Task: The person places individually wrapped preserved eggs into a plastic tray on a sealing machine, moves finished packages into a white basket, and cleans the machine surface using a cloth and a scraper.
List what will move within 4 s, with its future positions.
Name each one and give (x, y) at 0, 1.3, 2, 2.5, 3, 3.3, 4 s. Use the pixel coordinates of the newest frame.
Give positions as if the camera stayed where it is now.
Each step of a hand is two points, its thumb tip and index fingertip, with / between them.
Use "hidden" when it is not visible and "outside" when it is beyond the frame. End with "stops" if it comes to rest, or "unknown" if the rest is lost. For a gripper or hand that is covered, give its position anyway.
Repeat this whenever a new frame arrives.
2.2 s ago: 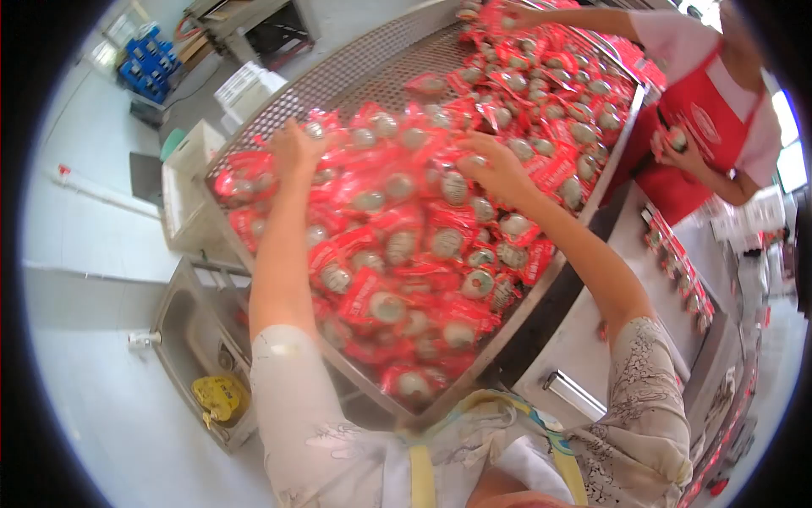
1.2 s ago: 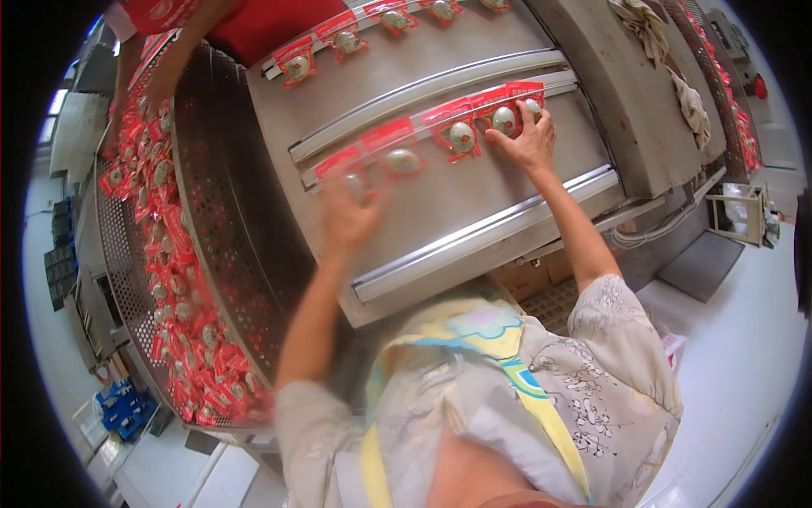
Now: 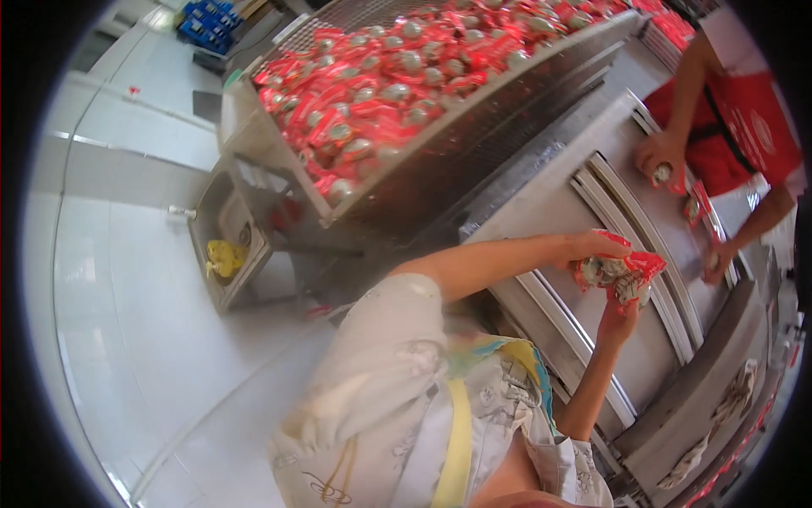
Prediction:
left hand: (626, 253)/(621, 269) (317, 66)/(304, 53) (310, 88)/(302, 69) (430, 117)/(430, 72) (450, 424)/(475, 440) (442, 461)/(459, 477) (448, 492)/outside
right hand: (637, 301)/(638, 274) (329, 61)/(347, 48) (355, 127)/(377, 110) (431, 379)/(442, 378) (402, 419)/(406, 424) (375, 478)/(373, 484) (396, 505)/outside

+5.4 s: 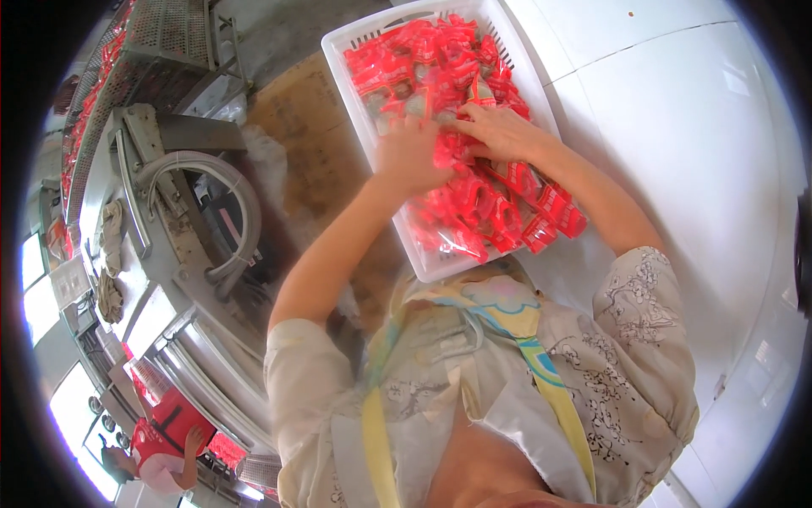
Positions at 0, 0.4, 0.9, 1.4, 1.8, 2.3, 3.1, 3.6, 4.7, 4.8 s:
red-wrapped preserved egg: hidden hidden hidden hidden hidden hidden (246, 415) (259, 410) (273, 415) (275, 415)
bunch of red egg packets: (425, 140) (431, 133) (424, 114) (246, 355) (225, 411) (230, 388) (233, 395) hidden hidden hidden
bunch of red egg packets: (482, 108) (481, 107) (502, 75) (261, 217) (200, 349) (209, 345) (223, 339) stops
left hand: (447, 166)/(431, 128) (411, 135)/(419, 117) (401, 121)/(394, 106) (252, 364)/(237, 364) (231, 409)/(225, 412) (236, 384)/(224, 388) (254, 414)/(244, 425) (264, 417)/(262, 417) (277, 424)/(279, 420) (283, 424)/(286, 419)
right hand: (468, 154)/(444, 123) (475, 140)/(457, 128) (515, 72)/(508, 61) (229, 267)/(217, 273) (192, 368)/(191, 370) (227, 370)/(218, 380) (226, 402)/(223, 408) (248, 406)/(252, 402) (259, 413)/(265, 407) (260, 413)/(266, 409)

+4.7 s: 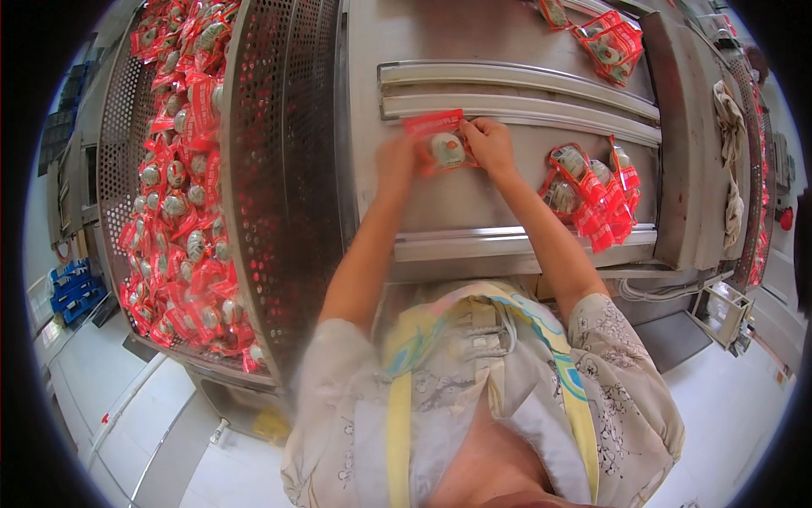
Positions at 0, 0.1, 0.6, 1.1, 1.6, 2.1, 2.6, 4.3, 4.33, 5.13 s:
red-wrapped preserved egg: (443, 144) (441, 149) (439, 145) (435, 141) (429, 132) (429, 132) (429, 132) (429, 132) (429, 132) (446, 133)
red-wrapped preserved egg: hidden hidden hidden hidden (577, 165) (533, 143) (503, 156) (499, 138) (500, 138) (497, 132)
left hand: (418, 136)/(426, 145) (412, 147)/(417, 154) (418, 135)/(421, 147) (410, 135)/(409, 142) (559, 174)/(574, 156) (515, 132)/(525, 130) (491, 156)/(490, 148) (506, 169)/(516, 141) (505, 168)/(515, 141) (446, 97)/(447, 90)
right hand: (462, 123)/(462, 137) (462, 127)/(461, 141) (460, 126)/(459, 138) (448, 101)/(456, 96) (515, 207)/(517, 206) (570, 157)/(577, 143) (513, 142)/(508, 144) (524, 107)/(528, 106) (523, 107)/(527, 106) (514, 101)/(524, 101)

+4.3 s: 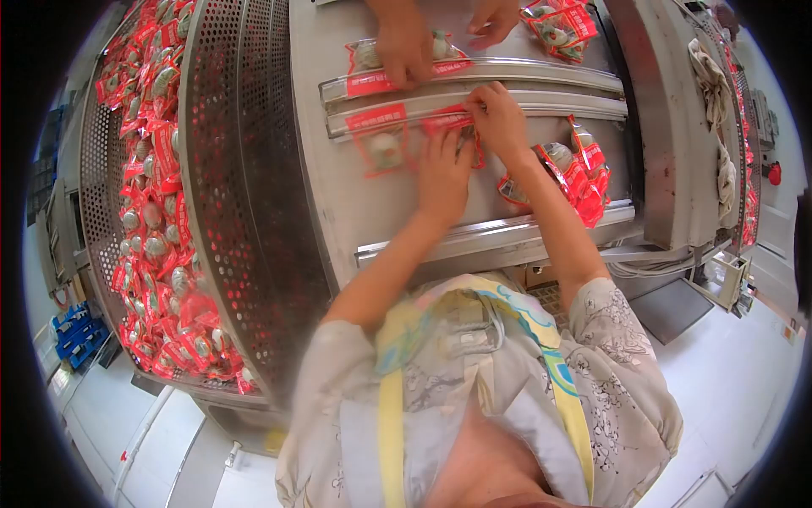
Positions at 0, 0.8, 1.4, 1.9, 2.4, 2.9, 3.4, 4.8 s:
red-wrapped preserved egg: (382, 142) (398, 140) (388, 141) stops
red-wrapped preserved egg: hidden (517, 188) (505, 180) (469, 194) (456, 200) (398, 196) (396, 203) (387, 218)
red-wrapped preserved egg: hidden hidden hidden (550, 195) (550, 195) (550, 195) (550, 195) (531, 198)
left hand: (464, 166)/(470, 138) (394, 104)/(394, 97) (456, 138)/(449, 129) (469, 205)/(470, 210) (447, 210)/(451, 217) (382, 220)/(375, 200) (378, 230)/(370, 208) (476, 227)/(472, 222)
right hand: (475, 102)/(479, 100) (465, 97)/(476, 95) (523, 190)/(528, 187) (486, 186)/(479, 191) (464, 210)/(471, 221) (419, 214)/(435, 216) (415, 221)/(432, 215) (537, 209)/(544, 204)

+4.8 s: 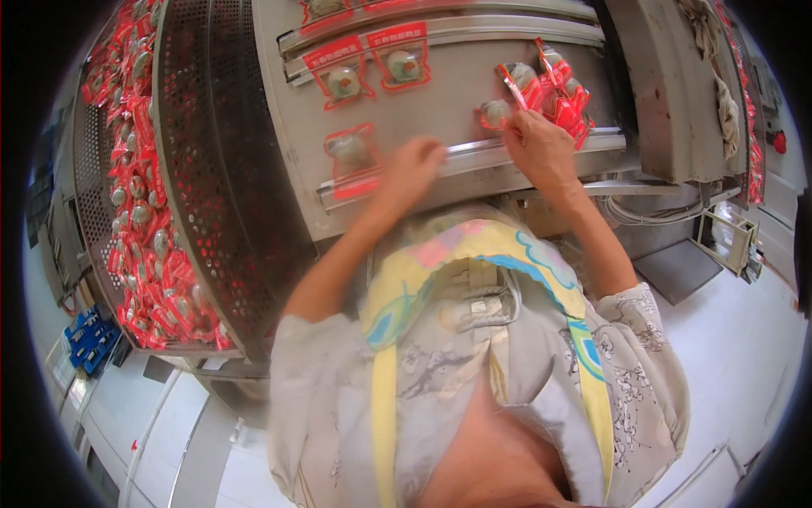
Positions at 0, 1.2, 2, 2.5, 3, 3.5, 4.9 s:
red-wrapped preserved egg: (499, 117) (458, 122) (420, 132) (420, 142) stops
red-wrapped preserved egg: (521, 84) (521, 84) (521, 84) (521, 84) (521, 84) (510, 115) (487, 123)
left hand: (442, 153)/(440, 150) (461, 142)/(456, 144) (395, 156)/(387, 127) (403, 159)/(398, 139) (493, 124)/(482, 116) (483, 138)/(475, 134) (480, 159)/(483, 141)
right hand: (509, 130)/(516, 125) (469, 135)/(475, 145) (443, 146)/(454, 142) (449, 143)/(456, 138) (505, 154)/(506, 156) (499, 131)/(493, 141) (524, 139)/(526, 136)

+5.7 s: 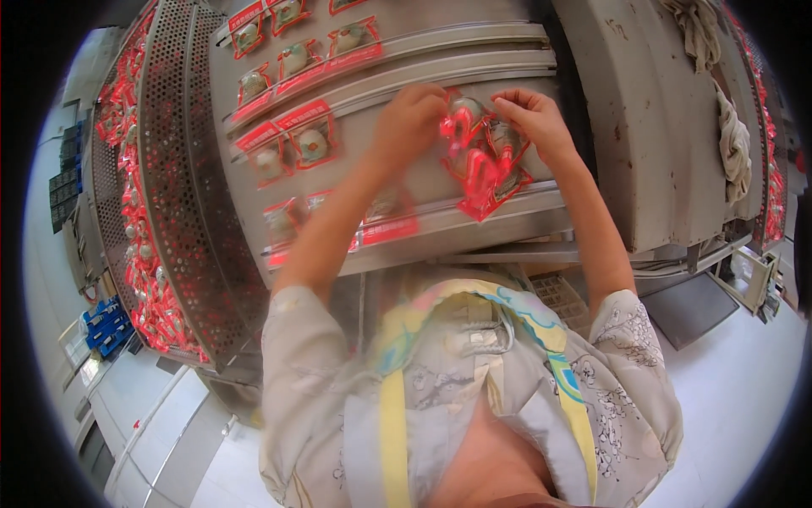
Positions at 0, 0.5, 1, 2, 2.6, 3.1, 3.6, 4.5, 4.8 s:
red-wrapped preserved egg: (463, 118) (398, 121) (400, 129) (368, 118) stops
red-wrapped preserved egg: hidden (462, 164) (462, 164) (462, 164) (449, 119) (450, 121) (452, 113) (428, 93) (431, 94)
left hand: (438, 121)/(450, 108) (377, 114)/(380, 109) (375, 129)/(380, 133) (421, 155)/(424, 128) (466, 142)/(460, 115) (433, 114)/(441, 115) (423, 107)/(436, 117) (444, 123)/(453, 102) (459, 136)/(464, 112)
right hand: (494, 105)/(485, 105) (411, 97)/(411, 103) (414, 101)/(426, 115) (436, 81)/(440, 79) (482, 127)/(475, 113) (463, 105)/(463, 116) (462, 96)/(469, 106) (464, 74)/(474, 64) (502, 150)/(489, 138)

